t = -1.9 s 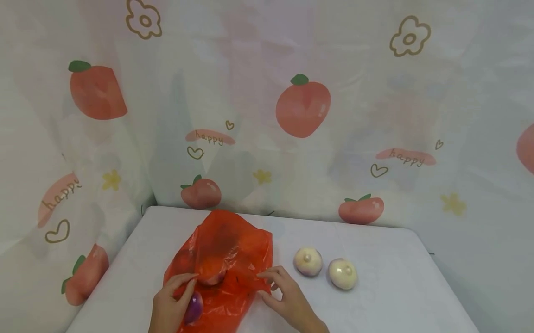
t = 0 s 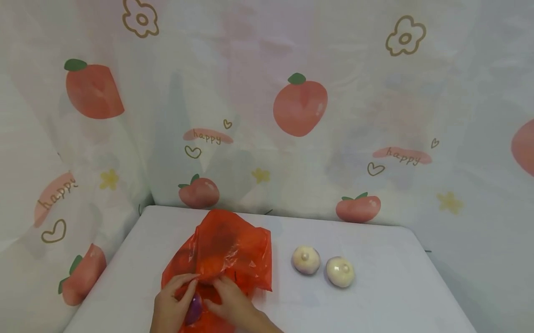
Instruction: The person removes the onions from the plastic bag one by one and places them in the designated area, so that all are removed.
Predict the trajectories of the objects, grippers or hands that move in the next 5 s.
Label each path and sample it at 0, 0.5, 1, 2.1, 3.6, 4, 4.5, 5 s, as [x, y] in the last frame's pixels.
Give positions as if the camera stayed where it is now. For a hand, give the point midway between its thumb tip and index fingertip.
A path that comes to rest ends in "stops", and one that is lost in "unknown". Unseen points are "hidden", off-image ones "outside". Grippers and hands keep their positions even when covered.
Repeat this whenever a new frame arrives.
purple and white onion: [193, 309] [193, 309] [194, 309] [194, 309] [207, 304] [211, 299] [212, 300] [219, 298]
right hand: [210, 288] [203, 298] [203, 300] [201, 300] [215, 300] [220, 293] [219, 293] [225, 293]

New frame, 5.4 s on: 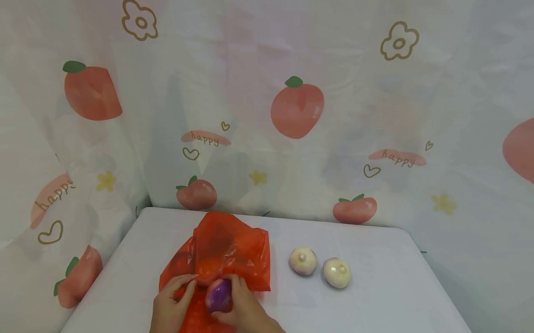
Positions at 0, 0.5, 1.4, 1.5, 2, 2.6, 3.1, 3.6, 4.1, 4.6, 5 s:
purple and white onion: [219, 296] [221, 292] [224, 295] [223, 296] [227, 303] [230, 308] [242, 309] [254, 305] [267, 296] [278, 291] [282, 287]
right hand: [226, 294] [227, 291] [230, 291] [230, 292] [235, 298] [240, 304] [251, 305] [263, 299] [277, 292] [288, 288] [293, 283]

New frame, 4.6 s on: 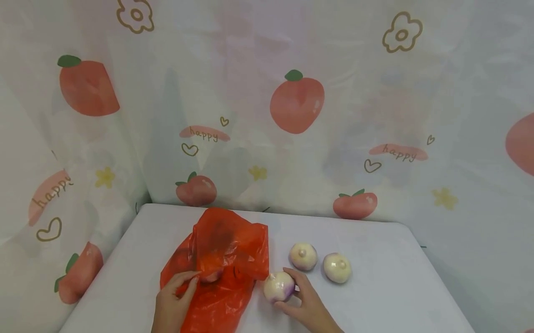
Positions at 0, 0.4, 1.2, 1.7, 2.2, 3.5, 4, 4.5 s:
purple and white onion: [279, 287] [283, 282] [301, 272] [316, 267] [335, 258] [363, 260] [363, 266] [363, 266]
right hand: [288, 283] [293, 278] [312, 272] [328, 267] [348, 258] [375, 262] [375, 268] [375, 267]

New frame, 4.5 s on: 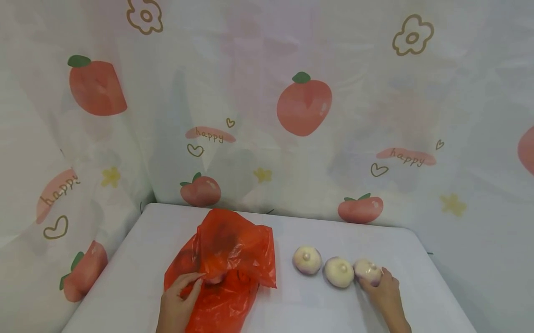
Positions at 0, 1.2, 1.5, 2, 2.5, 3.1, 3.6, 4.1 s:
right hand: [381, 273] [334, 259] [315, 268] [290, 284] [271, 295] [256, 301] [249, 297] [240, 282]

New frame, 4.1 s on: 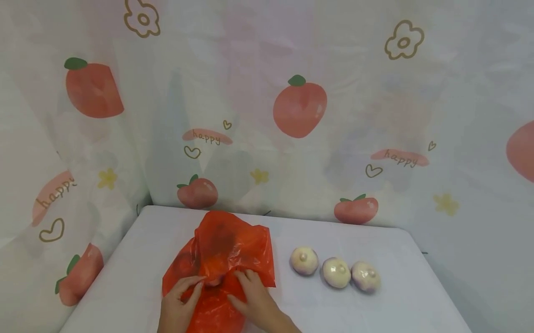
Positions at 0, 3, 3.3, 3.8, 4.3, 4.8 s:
purple and white onion: hidden [244, 261] [242, 263] [241, 266] [242, 272] [248, 284]
right hand: [238, 283] [247, 267] [246, 268] [245, 269] [253, 285] [260, 289]

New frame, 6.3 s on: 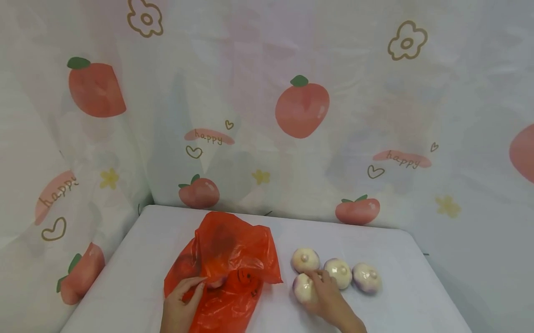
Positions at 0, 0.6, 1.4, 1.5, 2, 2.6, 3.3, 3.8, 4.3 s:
right hand: [311, 285] [318, 286] [305, 276] [302, 274] [280, 279] [249, 292] [235, 284] [225, 277] [221, 275]

